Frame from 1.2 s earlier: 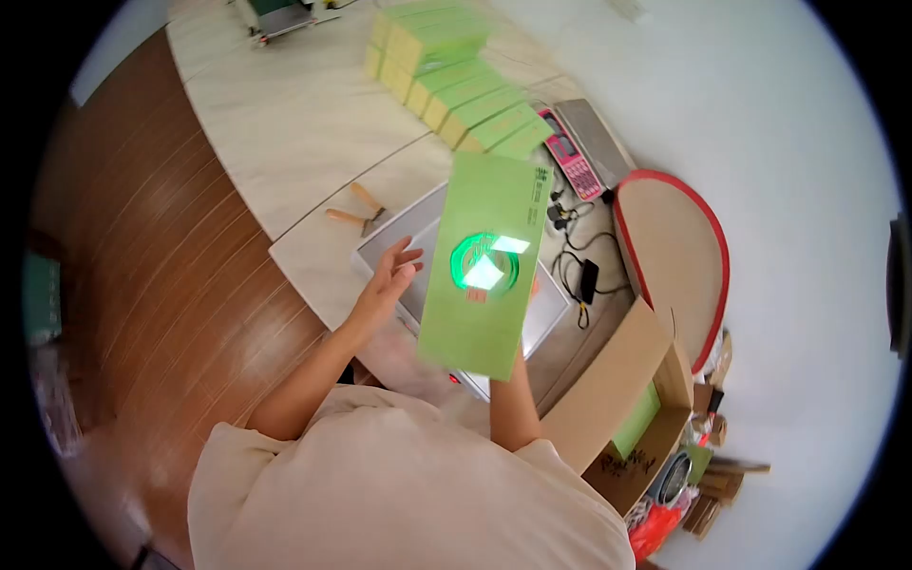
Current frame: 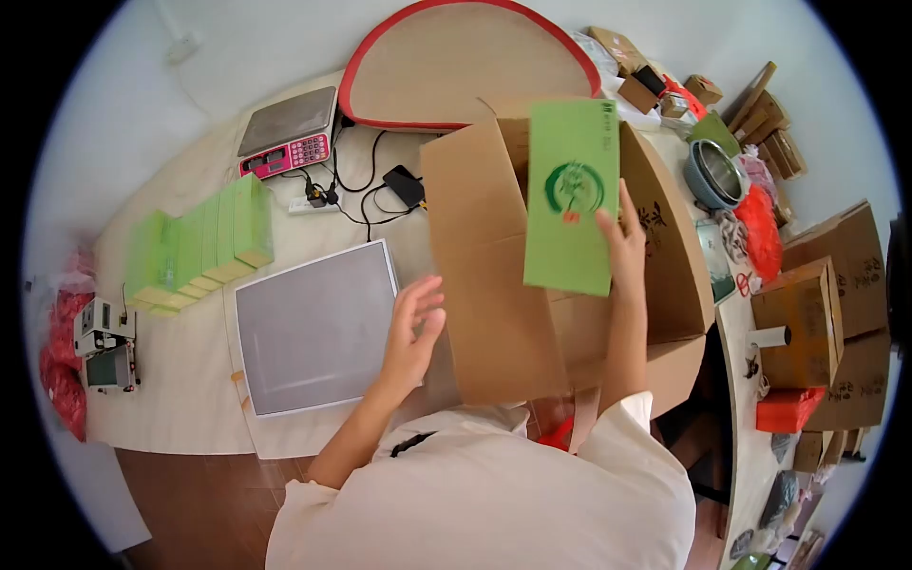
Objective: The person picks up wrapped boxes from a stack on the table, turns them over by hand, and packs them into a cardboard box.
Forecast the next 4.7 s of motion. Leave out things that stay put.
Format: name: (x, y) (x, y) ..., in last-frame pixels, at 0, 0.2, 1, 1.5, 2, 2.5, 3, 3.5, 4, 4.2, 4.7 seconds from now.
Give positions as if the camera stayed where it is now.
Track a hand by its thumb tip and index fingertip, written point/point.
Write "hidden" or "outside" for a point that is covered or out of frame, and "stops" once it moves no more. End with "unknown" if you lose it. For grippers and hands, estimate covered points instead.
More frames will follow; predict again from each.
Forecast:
green wrapped box: (573, 197) (568, 178) (541, 196) (521, 202) stops
pair of green wrapped boxes: (157, 256) (157, 256) (157, 256) (157, 256) (157, 256) (157, 256) (162, 252) (171, 251) (238, 333) (269, 342) (283, 338)
left hand: (442, 312)/(437, 281) (422, 321)/(421, 301) (398, 363)/(398, 350) (249, 364)/(251, 355) (144, 347)/(144, 342) (128, 294)/(130, 292) (136, 258)/(148, 258) (154, 275)/(154, 272) (264, 388)/(235, 367) (310, 399)/(265, 375) (317, 394)/(332, 382)
right hand: (598, 212)/(617, 186) (589, 176)/(607, 158) (529, 202)/(537, 183) (507, 147)/(511, 128) (228, 261)/(223, 247) (167, 270)/(173, 264) (161, 239)/(167, 244) (173, 237)/(183, 235) (235, 310)/(257, 293) (274, 311)/(282, 303) (286, 291)/(288, 281)

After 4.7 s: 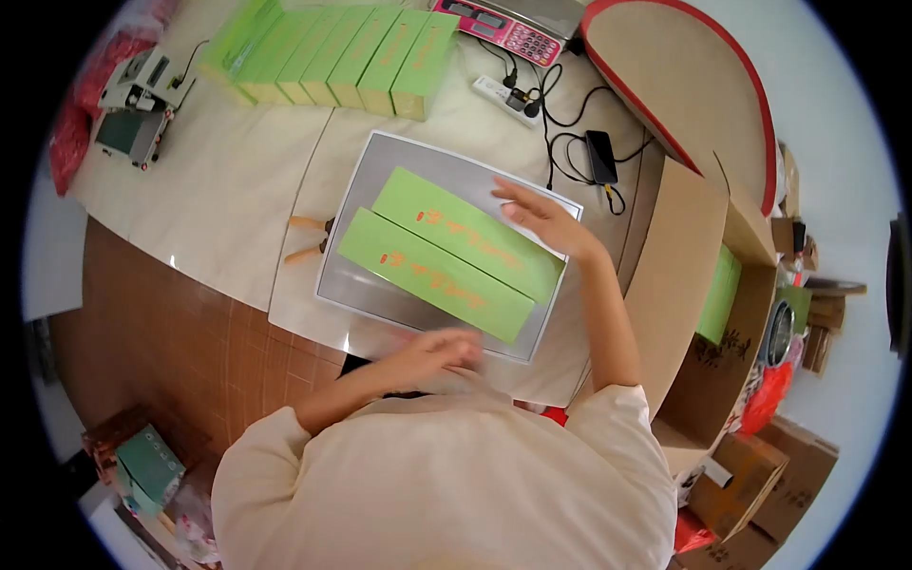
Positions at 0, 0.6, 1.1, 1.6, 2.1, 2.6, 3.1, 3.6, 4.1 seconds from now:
pair of green wrapped boxes: (450, 255) (456, 261) (456, 263) (461, 271) (480, 274) (379, 243) (425, 240) (495, 269) (445, 250)
left hand: (467, 348)/(474, 333) (385, 200)/(393, 201) (380, 199)/(388, 205) (387, 209)/(398, 216) (396, 221)/(416, 225) (292, 211)/(312, 217) (331, 194)/(348, 197) (425, 209)/(429, 212) (364, 200)/(376, 206)
right hand: (504, 214)/(492, 191) (551, 278)/(564, 253) (554, 277)/(559, 254) (563, 286)/(562, 264) (588, 262)/(592, 240) (466, 218)/(472, 197) (534, 237)/(527, 223) (586, 280)/(587, 267) (535, 252)/(540, 241)

